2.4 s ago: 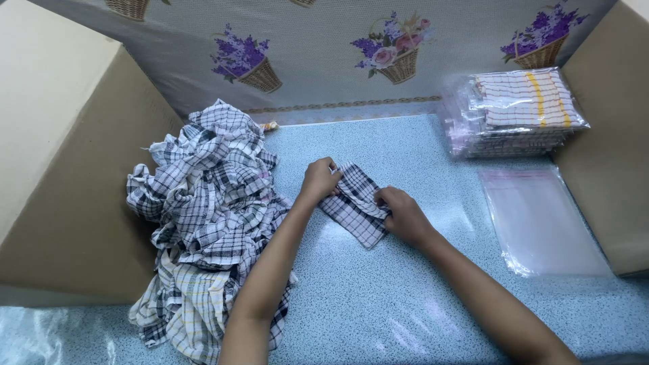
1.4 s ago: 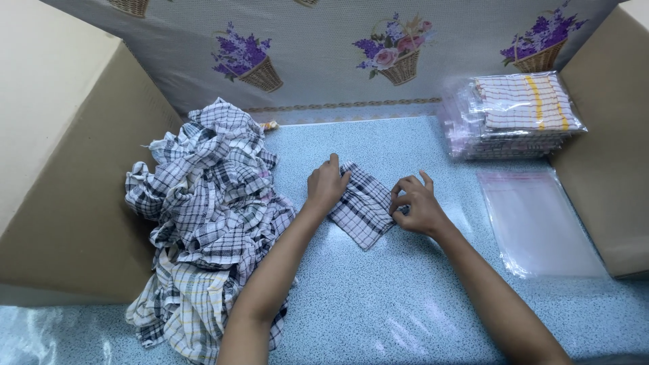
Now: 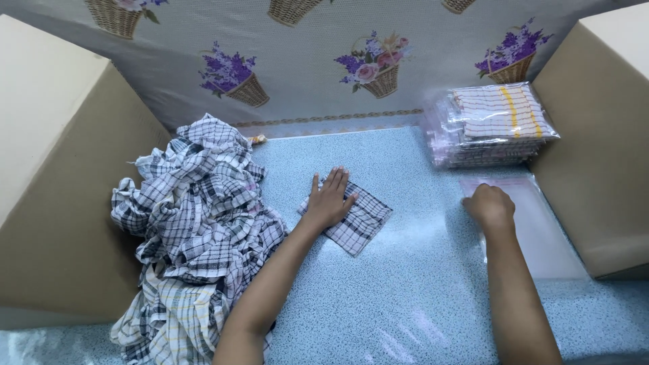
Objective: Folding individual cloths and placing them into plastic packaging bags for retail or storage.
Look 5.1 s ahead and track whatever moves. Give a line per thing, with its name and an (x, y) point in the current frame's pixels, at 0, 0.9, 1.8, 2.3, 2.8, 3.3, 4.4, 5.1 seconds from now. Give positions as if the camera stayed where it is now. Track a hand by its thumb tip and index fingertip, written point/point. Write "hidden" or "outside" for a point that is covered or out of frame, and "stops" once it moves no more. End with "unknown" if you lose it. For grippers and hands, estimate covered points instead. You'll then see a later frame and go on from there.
black-and-white plaid cloth: (354, 218) (362, 235) (360, 233) (360, 233) (360, 233) (360, 233) (378, 238) (389, 232)
clear plastic bag: (523, 225) (455, 219) (383, 179) (382, 168) (402, 149) (366, 176) (358, 185) (328, 179)
left hand: (358, 193)/(347, 175) (386, 211)/(381, 173) (364, 187)/(366, 186) (372, 204)/(387, 190) (346, 198)/(356, 194) (374, 211)/(372, 192) (342, 196)/(344, 180) (355, 196)/(354, 177)
right hand: (465, 201)/(479, 200) (405, 205)/(402, 203) (394, 191)/(392, 189) (384, 194)/(389, 187) (420, 185)/(414, 185) (377, 201)/(372, 199) (397, 206)/(389, 199) (361, 222)/(380, 199)

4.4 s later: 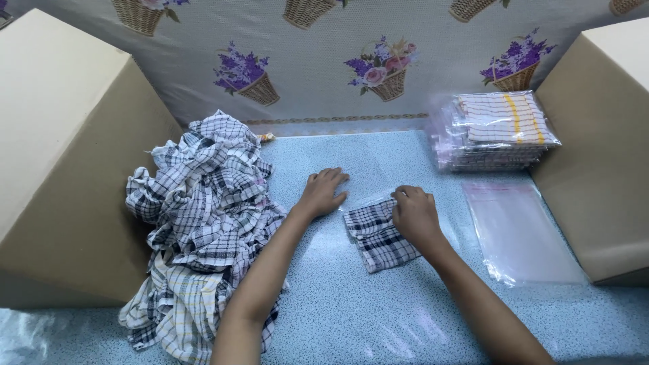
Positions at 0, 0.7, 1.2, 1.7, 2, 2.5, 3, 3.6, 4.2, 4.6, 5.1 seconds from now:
black-and-white plaid cloth: (380, 234) (392, 229) (386, 235) (390, 237) (388, 236) (383, 224) (383, 221) (380, 221) (378, 221) (380, 219) (384, 215)
clear plastic bag: (363, 180) (336, 174) (344, 174) (339, 172) (341, 171) (344, 170) stops
left hand: (346, 193)/(348, 179) (359, 194)/(358, 175) (358, 195)/(360, 177) (352, 193)/(357, 176) (352, 194)/(358, 178) (348, 187)/(360, 178) (347, 185)/(360, 175) (349, 191)/(358, 178) stops
right hand: (400, 205)/(392, 198) (365, 219)/(383, 198) (362, 236)/(362, 204) (379, 199)/(384, 189) (380, 200)/(378, 198) (363, 211)/(357, 203) (356, 219)/(347, 198) (383, 195)/(395, 187) (389, 191)/(379, 181) (356, 200)/(367, 193) (361, 201)/(364, 186)

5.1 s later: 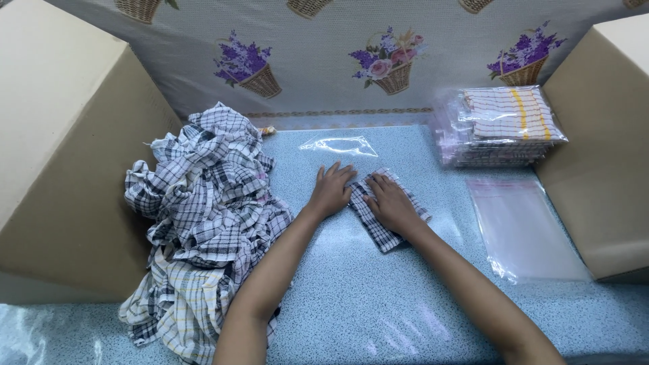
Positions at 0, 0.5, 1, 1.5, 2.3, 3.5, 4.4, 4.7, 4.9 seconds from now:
black-and-white plaid cloth: (386, 210) (387, 208) (385, 208) (374, 195) (368, 179) (366, 184) (374, 195) stops
clear plastic bag: (349, 160) (349, 160) (347, 167) (345, 165) (348, 165) (362, 182) (372, 195) stops
left hand: (347, 188)/(358, 173) (348, 189)/(359, 175) (316, 164)/(319, 155) (313, 167)/(316, 157) (313, 160)/(315, 150) (326, 175)/(337, 162) (342, 173)/(347, 163) (342, 174)/(349, 161) (346, 179)/(355, 168)
right hand: (363, 196)/(366, 181) (354, 215)/(354, 194) (353, 213)/(346, 195) (345, 197)/(339, 188) (333, 182)/(330, 167) (339, 183)/(335, 169) (351, 215)/(351, 192) (350, 211)/(348, 188) (349, 212)/(347, 188)

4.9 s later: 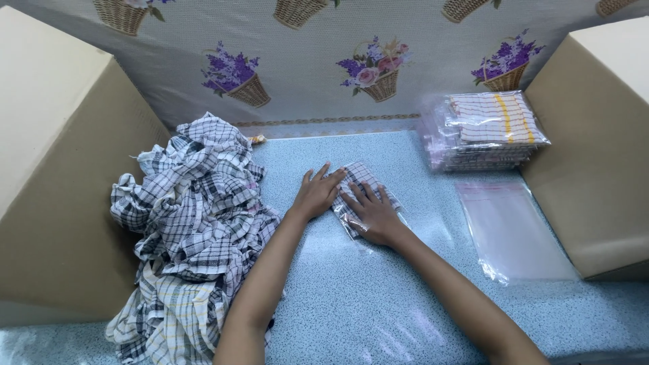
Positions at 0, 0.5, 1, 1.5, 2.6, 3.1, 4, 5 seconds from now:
black-and-white plaid cloth: (365, 199) (346, 192) (353, 195) (357, 201) (344, 216) (350, 231) (461, 107) (491, 112)
clear plastic bag: (364, 200) (348, 193) (356, 195) (357, 201) (347, 214) (352, 224) (469, 103) (485, 112)
left hand: (338, 185)/(347, 174) (327, 181)/(319, 180) (359, 198)/(344, 171) (363, 208)/(351, 175) (375, 221)/(362, 182) (355, 198)/(344, 178) (336, 181)/(333, 179) (334, 181)/(332, 178)
right hand: (342, 218)/(339, 194) (370, 202)/(370, 186) (390, 189)/(385, 180) (371, 197)/(373, 171) (378, 195)/(380, 196) (373, 195)/(381, 183) (483, 110)/(489, 97) (463, 121)/(484, 94)

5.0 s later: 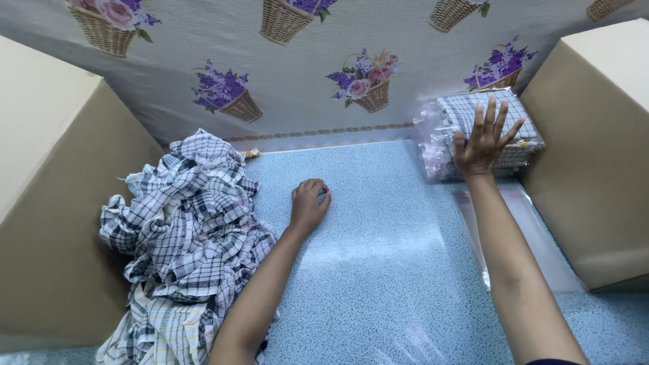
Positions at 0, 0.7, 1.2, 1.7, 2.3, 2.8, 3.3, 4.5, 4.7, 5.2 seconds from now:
yellow-and-maroon striped cloth: (250, 154) (250, 154) (250, 154) (250, 154) (250, 154) (250, 154) (250, 154) (293, 173) (333, 177) (333, 178)
crumpled black-and-white plaid cloth: hidden hidden hidden hidden hidden hidden (207, 149) (244, 165) (275, 182) (275, 182)
left hand: (330, 193)/(328, 190) (327, 193)/(327, 193) (329, 193)/(328, 191) (330, 194)/(329, 193) (330, 194)/(329, 194) (329, 193)/(327, 192) (329, 194)/(328, 193) (322, 186)/(322, 186) (365, 201)/(362, 197) (368, 200)/(364, 199)
right hand: (457, 130)/(477, 102) (511, 151)/(538, 165) (515, 145)/(536, 163) (414, 149)/(416, 118) (423, 157)/(425, 134) (523, 13)/outside (458, 108)/(479, 102) (373, 193)/(372, 195) (392, 191)/(385, 189) (374, 205)/(373, 191)

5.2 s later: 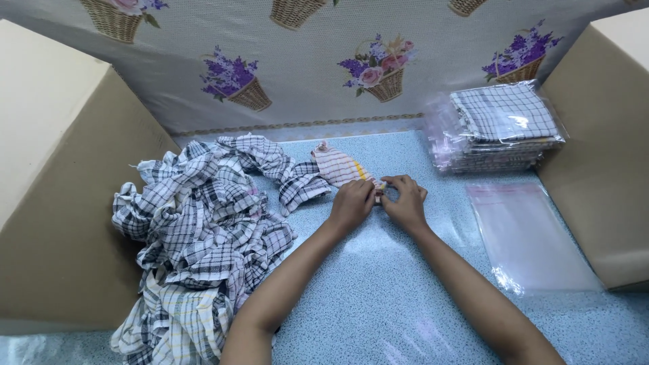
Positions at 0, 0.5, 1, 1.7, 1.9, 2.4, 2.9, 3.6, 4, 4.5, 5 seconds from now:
yellow-and-maroon striped cloth: (342, 168) (370, 177) (350, 172) (360, 161) (359, 154) (366, 173) (368, 207) (329, 179) (344, 173) (364, 173) (362, 194)
crumpled black-and-white plaid cloth: (281, 171) (270, 170) (205, 150) stops
left hand: (376, 192)/(372, 191) (285, 183)/(295, 171) (384, 200)/(377, 191) (273, 129)/(272, 129) (268, 126)/(268, 125) (275, 132)/(275, 135) (387, 182)/(383, 169) (268, 120)/(272, 121) (259, 128)/(259, 126) (278, 144)/(276, 140) (285, 145)/(287, 145)
right hand: (383, 197)/(381, 183) (419, 176)/(414, 171) (379, 191)/(385, 188) (455, 136)/(458, 131) (466, 131)/(464, 121) (445, 142)/(448, 139) (389, 173)/(389, 174) (403, 190)/(395, 183) (458, 151)/(452, 143) (486, 136)/(498, 127) (450, 149)/(449, 148)

